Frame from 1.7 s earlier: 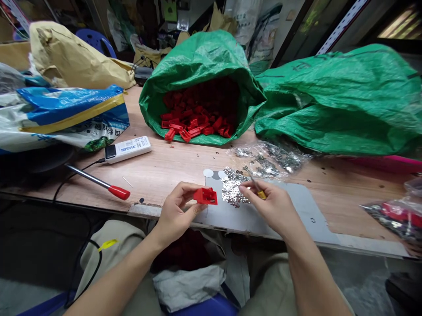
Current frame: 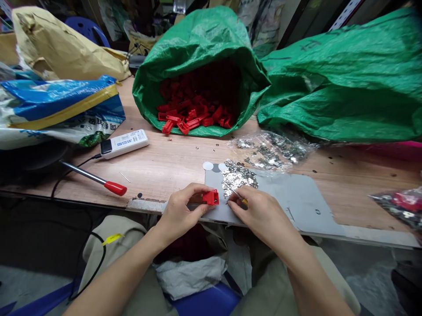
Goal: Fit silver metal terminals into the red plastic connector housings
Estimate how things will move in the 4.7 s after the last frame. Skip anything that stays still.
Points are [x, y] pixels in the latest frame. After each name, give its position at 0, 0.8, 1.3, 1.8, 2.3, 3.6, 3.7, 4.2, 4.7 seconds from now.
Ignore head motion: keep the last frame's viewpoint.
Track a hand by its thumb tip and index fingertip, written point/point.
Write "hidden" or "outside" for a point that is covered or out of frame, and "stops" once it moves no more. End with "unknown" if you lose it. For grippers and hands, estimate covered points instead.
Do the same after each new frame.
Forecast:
small yellow-handled screwdriver: [241, 199] [233, 194] [234, 197] [233, 197] [231, 199] [224, 203] [224, 204] [232, 207] [240, 195]
left hand: [212, 205]/[214, 192] [211, 208]/[216, 198] [211, 208]/[216, 199] [211, 208]/[216, 198] [211, 207]/[216, 196] [213, 208]/[216, 194] [214, 207]/[216, 194] [214, 207]/[217, 194] [208, 199]/[206, 187]
right hand: [234, 201]/[233, 204] [222, 197]/[225, 205] [223, 198]/[223, 205] [222, 198]/[227, 207] [229, 199]/[224, 201] [230, 205]/[229, 211] [229, 205]/[228, 211] [228, 205]/[229, 213] [236, 194]/[227, 187]

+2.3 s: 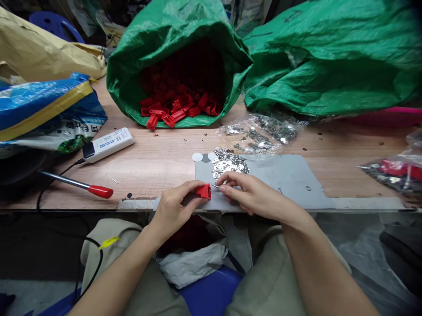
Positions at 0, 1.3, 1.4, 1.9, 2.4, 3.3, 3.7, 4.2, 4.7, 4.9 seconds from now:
red plastic connector housing: [204, 191] [205, 190] [205, 190] [205, 190] [196, 185] [168, 177] [173, 180] [175, 178] [180, 181] [179, 183]
small yellow-handled screwdriver: [221, 187] [215, 192] [215, 193] [223, 194] [228, 181] [190, 183] [195, 183] [199, 181] [191, 157] [188, 150]
left hand: [202, 197]/[205, 186] [204, 198]/[206, 184] [205, 197]/[206, 184] [205, 197]/[206, 184] [196, 190]/[194, 179] [165, 176]/[168, 180] [172, 179]/[170, 184] [171, 176]/[171, 184] [174, 173]/[180, 188] [171, 177]/[176, 191]
right hand: [218, 187]/[215, 190] [221, 193]/[221, 199] [220, 193]/[220, 199] [219, 194]/[220, 201] [223, 181]/[215, 175] [187, 184]/[181, 172] [192, 185]/[183, 176] [197, 183]/[186, 173] [198, 188]/[176, 177] [204, 173]/[194, 163]

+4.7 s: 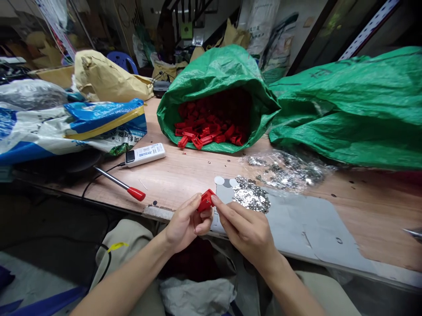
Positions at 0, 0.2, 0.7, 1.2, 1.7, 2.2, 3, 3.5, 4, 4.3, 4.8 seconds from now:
red plastic connector housing: [197, 143] [197, 143] [197, 143] [191, 177] [204, 190] [212, 196] [213, 205] [216, 212] [215, 220] [218, 215] [219, 217]
small yellow-handled screwdriver: [216, 180] [214, 173] [209, 160] [205, 182] [255, 176] [257, 187] [236, 203] [240, 209] [239, 218] [255, 220] [251, 215]
left hand: [202, 192]/[204, 207] [202, 196]/[201, 210] [214, 282]/[209, 251] [185, 176]/[186, 170] [208, 193]/[204, 184] [214, 203]/[207, 192] [220, 212]/[215, 204] [222, 221]/[219, 207] [222, 232]/[215, 215] [225, 228]/[219, 212] [223, 223]/[227, 211]
right hand: [223, 212]/[206, 196] [229, 198]/[221, 187] [204, 163]/[204, 153] [191, 179]/[192, 182] [251, 179]/[253, 184] [237, 182]/[243, 192] [217, 196]/[223, 207] [222, 204]/[229, 214] [226, 221]/[224, 227] [236, 215]/[234, 219] [240, 213]/[238, 216]

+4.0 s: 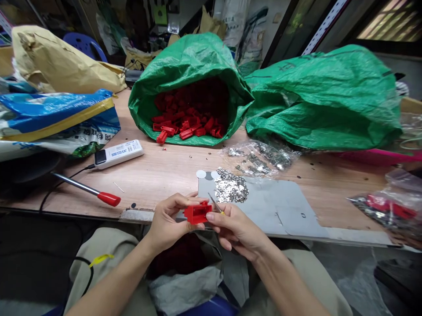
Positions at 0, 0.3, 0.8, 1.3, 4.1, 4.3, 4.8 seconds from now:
small yellow-handled screwdriver: [219, 209] [234, 209] [231, 204] [236, 209] hidden hidden hidden
left hand: [203, 226]/[196, 210] [206, 221]/[200, 206] [206, 215]/[209, 203] [206, 215]/[208, 202] unknown
right hand: [206, 215]/[206, 219] [216, 207]/[216, 211] [221, 203]/[220, 206] [225, 210]/[228, 213] unknown

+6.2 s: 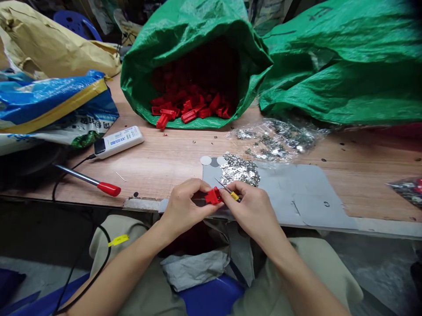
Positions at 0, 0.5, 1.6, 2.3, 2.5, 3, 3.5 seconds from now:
small yellow-handled screwdriver: [232, 193] [236, 196] [239, 207] [242, 206] [243, 207] [227, 203] [242, 207]
left hand: [220, 203]/[212, 197] [220, 205]/[213, 196] [220, 204]/[220, 191] [220, 205]/[219, 192] [220, 205]/[219, 192] [219, 204]/[220, 193] [219, 206]/[216, 190]
right hand: [223, 189]/[225, 198] [224, 194]/[225, 206] [238, 206]/[230, 209] [237, 204]/[231, 207] [236, 204]/[232, 209] stops

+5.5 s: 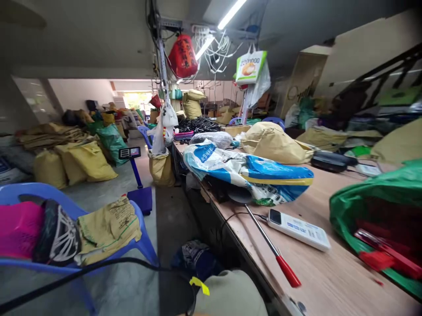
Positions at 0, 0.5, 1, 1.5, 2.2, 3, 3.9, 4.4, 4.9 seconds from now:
red plastic connector housing: [376, 260] [376, 260] [376, 260] [412, 289] outside outside outside outside hidden

